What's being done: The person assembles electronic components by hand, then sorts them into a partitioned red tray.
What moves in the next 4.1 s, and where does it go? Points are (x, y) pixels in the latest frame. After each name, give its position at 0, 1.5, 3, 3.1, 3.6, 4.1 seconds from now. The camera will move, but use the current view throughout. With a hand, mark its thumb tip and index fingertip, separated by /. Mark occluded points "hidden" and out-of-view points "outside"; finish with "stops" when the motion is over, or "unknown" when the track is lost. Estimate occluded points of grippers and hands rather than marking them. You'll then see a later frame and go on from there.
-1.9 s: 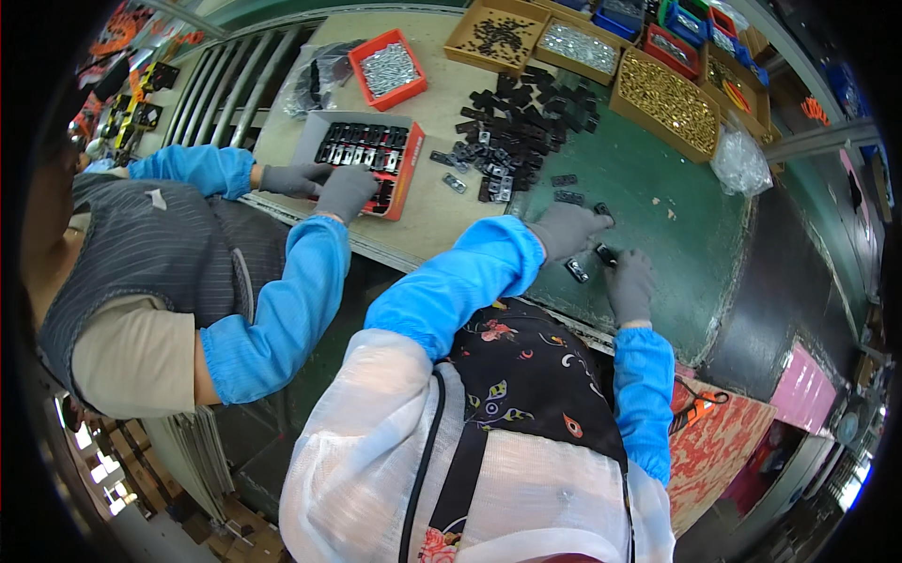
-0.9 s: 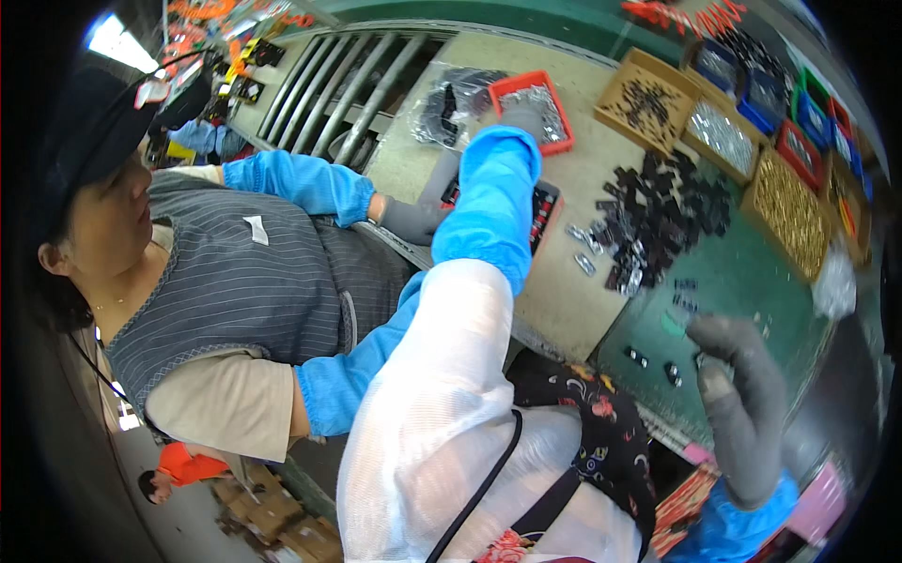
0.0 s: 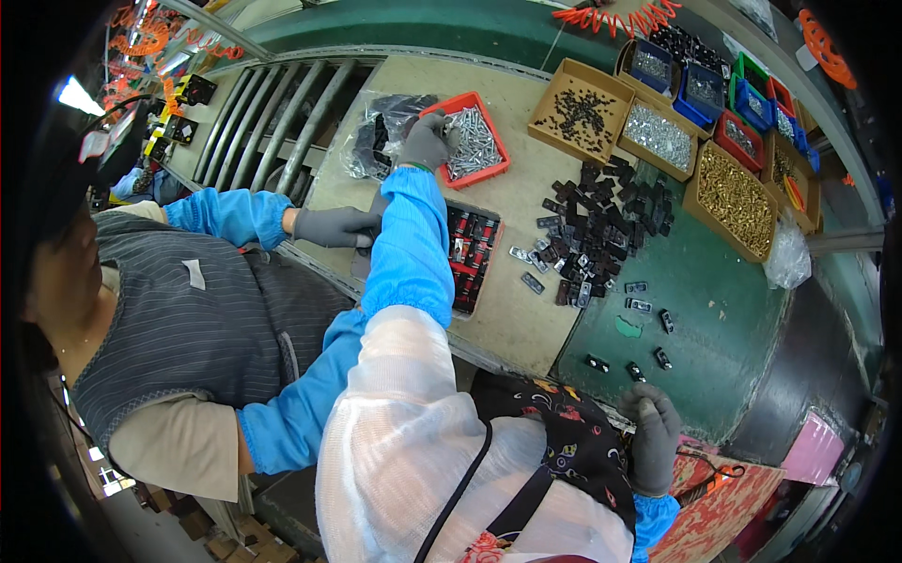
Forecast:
handful of silver screws: (451, 129) (326, 111) (565, 368) (573, 372) stops
left hand: (449, 123)/(449, 117) (290, 113)/(301, 100) (571, 356)/(581, 333) (573, 360)/(584, 337) (576, 358)/(594, 341) (581, 358)/(597, 341)
right hand: (650, 402)/(638, 390) (633, 396)/(619, 385) (679, 357)/(681, 348) (668, 357)/(671, 349) (660, 349)/(665, 339) (661, 352)/(666, 343)

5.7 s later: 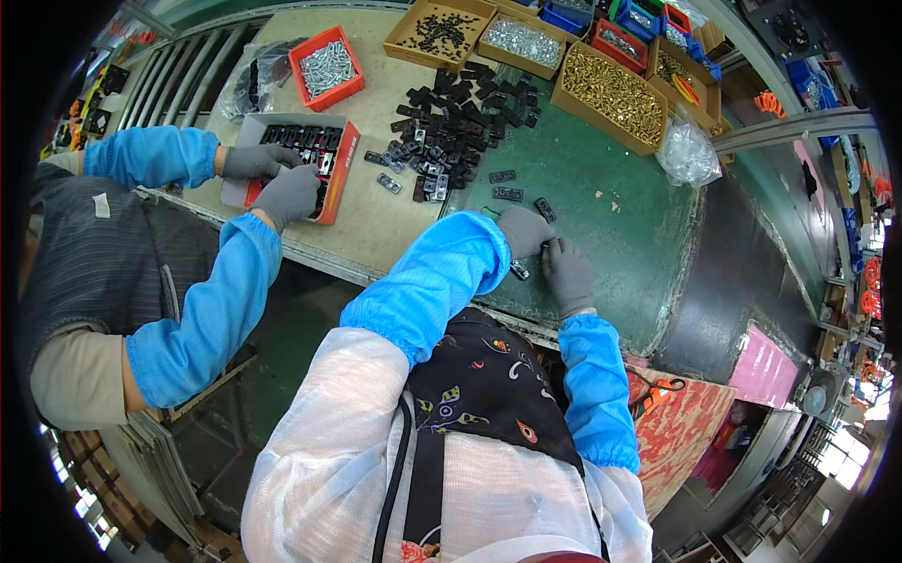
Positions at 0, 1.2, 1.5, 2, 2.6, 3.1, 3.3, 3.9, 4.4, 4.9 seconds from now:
handful of silver screws: hidden hidden (495, 210) (502, 225) (513, 237) hidden hidden hidden hidden hidden
left hand: (533, 246)/(544, 240) (531, 252)/(537, 246) (502, 191)/(517, 194) (504, 184)/(533, 195) (524, 214)/(538, 206) (530, 215)/(534, 205) (534, 211)/(547, 196) (526, 217)/(538, 212) (525, 216)/(539, 215) (534, 204)/(542, 189)
right hand: (543, 251)/(550, 244) (546, 249)/(552, 249) (550, 217)/(558, 207) (516, 228)/(513, 212) (532, 226)/(530, 204) (574, 239)/(577, 229) (563, 235)/(564, 224) (552, 227)/(553, 216) (544, 229)/(545, 219) (550, 224)/(564, 204)

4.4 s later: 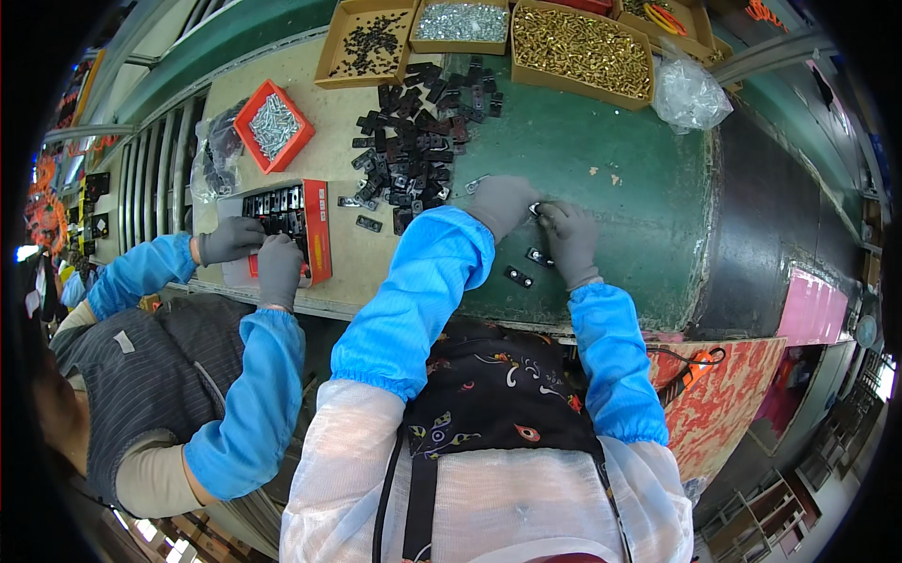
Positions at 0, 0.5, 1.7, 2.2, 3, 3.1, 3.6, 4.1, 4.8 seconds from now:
left hand: (522, 208)/(538, 202) (526, 197)/(533, 176) (512, 234)/(525, 216) (514, 227)/(523, 221) (501, 220)/(512, 228) (500, 216)/(503, 218) (485, 207)/(482, 193) stops
right hand: (544, 219)/(543, 209) (548, 215)/(559, 190) (545, 199)/(541, 190) (537, 204)/(537, 201) (516, 222)/(514, 213) (519, 214)/(518, 206) (517, 197)/(517, 191) (512, 198)/(512, 189) (505, 202)/(503, 194)

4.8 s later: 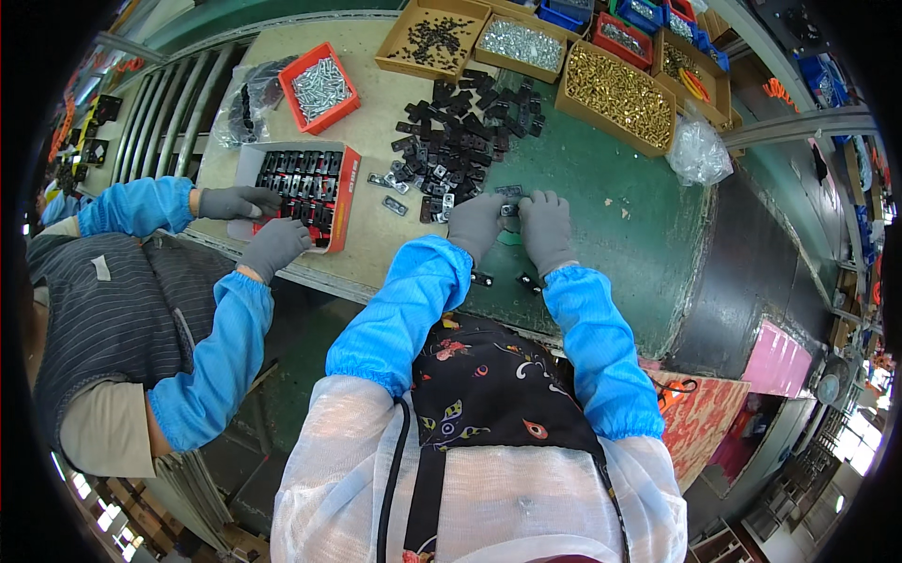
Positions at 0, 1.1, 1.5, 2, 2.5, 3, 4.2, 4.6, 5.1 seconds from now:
black rectangular component with metal insert: (509, 210) hidden hidden hidden hidden hidden hidden hidden (534, 208)
black rectangular component: (509, 190) (509, 190) (509, 190) (509, 190) (509, 190) (509, 190) (504, 189) (492, 192) (500, 244)
handful of silver screws: hidden (498, 234) (495, 241) hidden hidden hidden (454, 245) hidden hidden
left hand: (504, 221)/(503, 201) (485, 197)/(512, 207) (499, 212)/(516, 214) (510, 220)/(504, 200) (507, 219)/(502, 205) (508, 219)/(502, 207) (457, 253)/(466, 232) (425, 231)/(417, 226) (429, 226)/(417, 219)
right hand: (525, 214)/(524, 207) (505, 235)/(498, 220) (506, 236)/(506, 226) (517, 210)/(514, 202) (515, 216)/(510, 208) (514, 215)/(511, 204) (513, 190)/(510, 183) (500, 200)/(501, 192) (496, 251)/(503, 237)

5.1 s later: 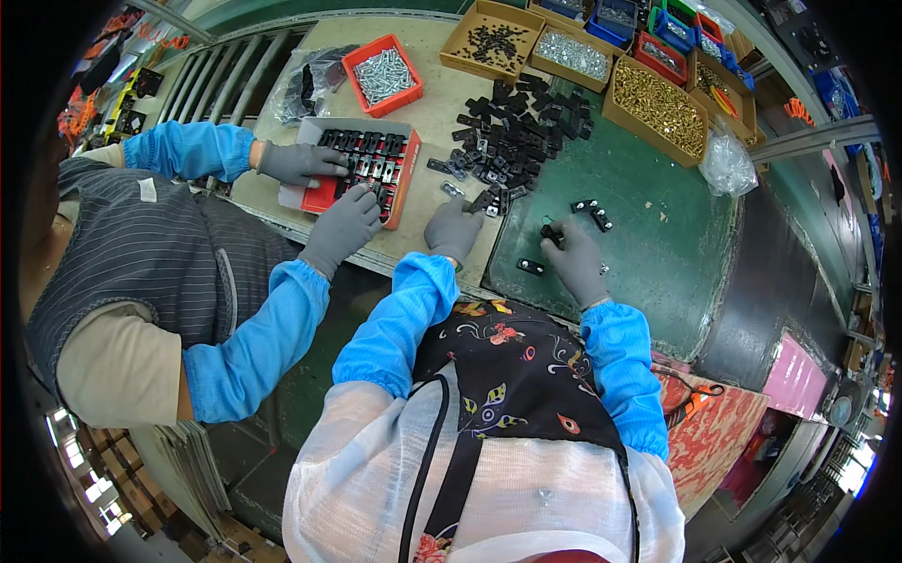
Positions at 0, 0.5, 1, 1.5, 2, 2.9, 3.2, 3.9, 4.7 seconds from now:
black rectangular component: (552, 235) (549, 234) (567, 232) (534, 228) hidden hidden hidden hidden hidden
black component with silver metal plate: hidden (476, 201) (490, 210) (514, 228) (512, 227) (520, 231) (520, 231) (514, 230) hidden
handful of silver screws: hidden hidden hidden hidden (484, 232) hidden hidden hidden (497, 246)
left hand: (481, 217)/(468, 210) (478, 213)/(463, 193) (487, 215)/(489, 205) (502, 237)/(503, 215) (482, 228)/(487, 209) (495, 233)/(507, 220) stops
right hand: (548, 243)/(554, 230) (544, 244)/(549, 230) (559, 241)/(565, 227) (536, 235)/(538, 223) (521, 235)/(525, 223) (535, 242)/(537, 233) (545, 238)/(549, 233) (538, 239)/(535, 237) (502, 257)/(507, 243)

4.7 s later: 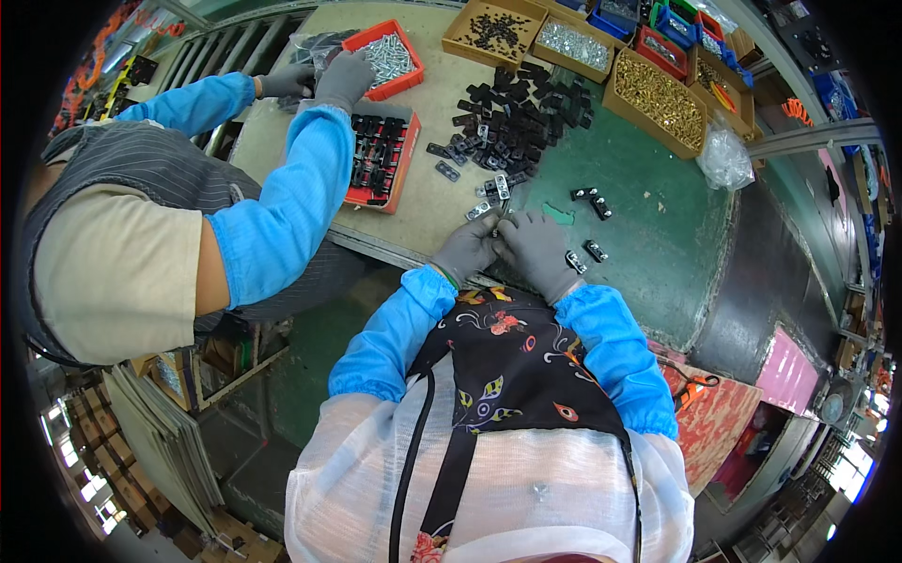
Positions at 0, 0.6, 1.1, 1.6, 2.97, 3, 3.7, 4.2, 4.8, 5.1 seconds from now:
black component with silver metal plate: hidden hidden (513, 217) (513, 217) (521, 218) (521, 218) (521, 218) (519, 223) (334, 151) (321, 163)
left hand: (491, 218)/(505, 209) (496, 220)/(511, 218) (510, 228)/(515, 205) (510, 226)/(514, 209) (467, 205)/(468, 189) (461, 200)/(460, 186) (490, 197)/(503, 167) (509, 227)/(512, 213) (342, 161)/(331, 151) (322, 174)/(317, 162)
right hand: (501, 243)/(506, 229) (508, 240)/(514, 234) (526, 221)/(527, 214) (527, 221)/(528, 214) (568, 273)/(571, 262) (566, 273)/(569, 262) (557, 278)/(562, 263) (531, 258)/(533, 250) (534, 263)/(537, 248) (535, 265)/(539, 251)

